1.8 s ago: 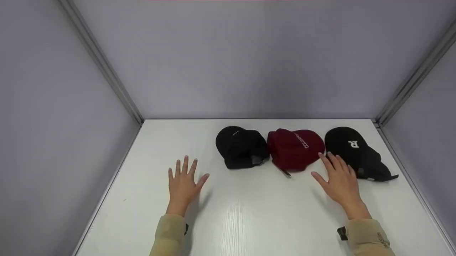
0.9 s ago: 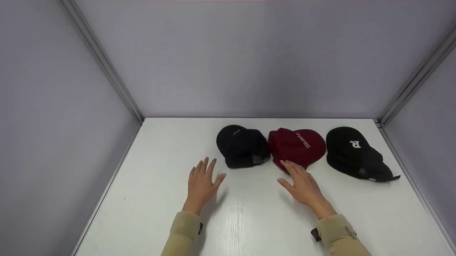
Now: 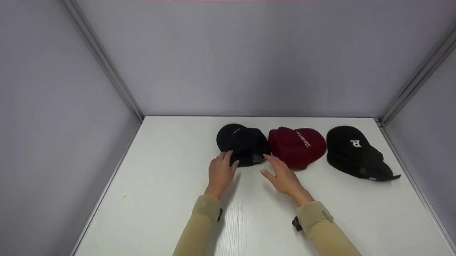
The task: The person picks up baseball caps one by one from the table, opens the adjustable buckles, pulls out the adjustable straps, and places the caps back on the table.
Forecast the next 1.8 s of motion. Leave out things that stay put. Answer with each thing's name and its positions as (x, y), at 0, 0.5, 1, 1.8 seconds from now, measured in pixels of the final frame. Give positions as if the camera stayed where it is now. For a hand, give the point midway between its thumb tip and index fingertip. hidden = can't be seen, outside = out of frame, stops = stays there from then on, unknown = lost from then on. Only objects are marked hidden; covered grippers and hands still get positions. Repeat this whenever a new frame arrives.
dark navy baseball cap: (243, 145) (243, 145) (244, 148) (248, 158)

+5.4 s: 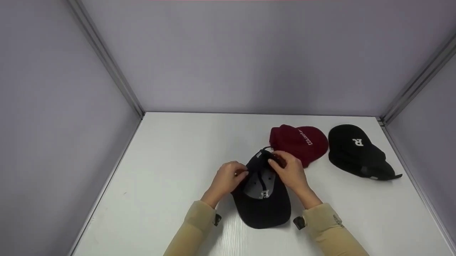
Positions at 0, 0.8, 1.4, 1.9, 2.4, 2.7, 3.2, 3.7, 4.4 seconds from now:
left hand: (247, 172) (253, 159) (261, 153) (258, 155) (258, 155) (257, 154) (250, 151) (252, 151) (255, 170)

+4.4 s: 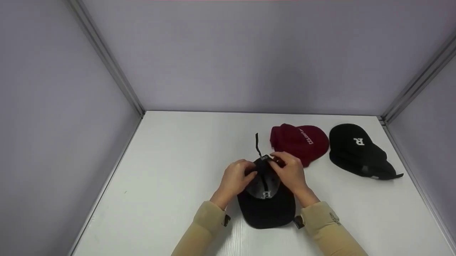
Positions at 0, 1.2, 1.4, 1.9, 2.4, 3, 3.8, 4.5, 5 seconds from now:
left hand: (255, 169) (255, 165) (254, 165) (254, 161) (252, 160) (249, 160) (243, 158) (237, 171) (236, 163)
right hand: (269, 158) (269, 158) (271, 156) (271, 156) (273, 155) (278, 153) (281, 153) (281, 152) (282, 157)

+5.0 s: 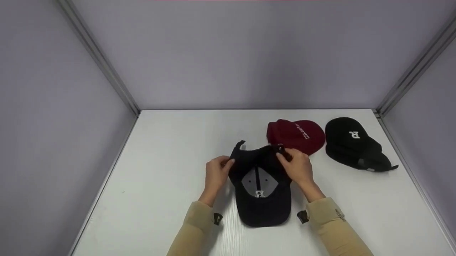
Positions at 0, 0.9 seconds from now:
right hand: (278, 152) (285, 177)

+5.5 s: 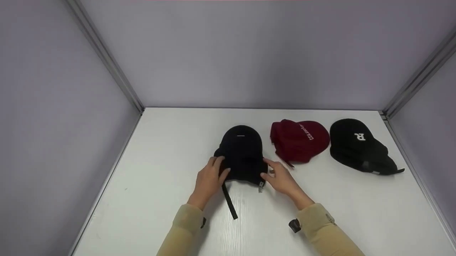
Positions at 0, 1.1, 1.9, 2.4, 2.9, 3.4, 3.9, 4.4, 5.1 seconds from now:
dark navy baseball cap: (241, 156) (233, 150) (220, 140) (209, 134) stops
left hand: (226, 163) (232, 158) (218, 146) (204, 139) (203, 139) (213, 145) (231, 154) (246, 162) (256, 166)
right hand: (262, 166) (247, 162) (238, 163) (241, 162) (250, 160) (266, 162) (283, 160) (295, 154) (291, 147)

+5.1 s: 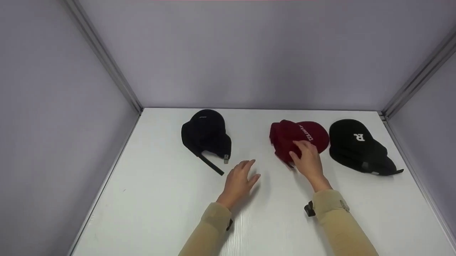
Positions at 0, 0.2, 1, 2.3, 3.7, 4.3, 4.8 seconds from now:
burgundy baseball cap: (299, 141) (299, 141) (291, 147) (276, 157) (279, 151) (274, 144) (271, 145)
left hand: (255, 167) (256, 167) (256, 164) (255, 154) (258, 153) (253, 146) (251, 141)
right hand: (291, 147) (289, 149) (290, 153) (292, 149) (302, 141) (301, 155) (297, 152)

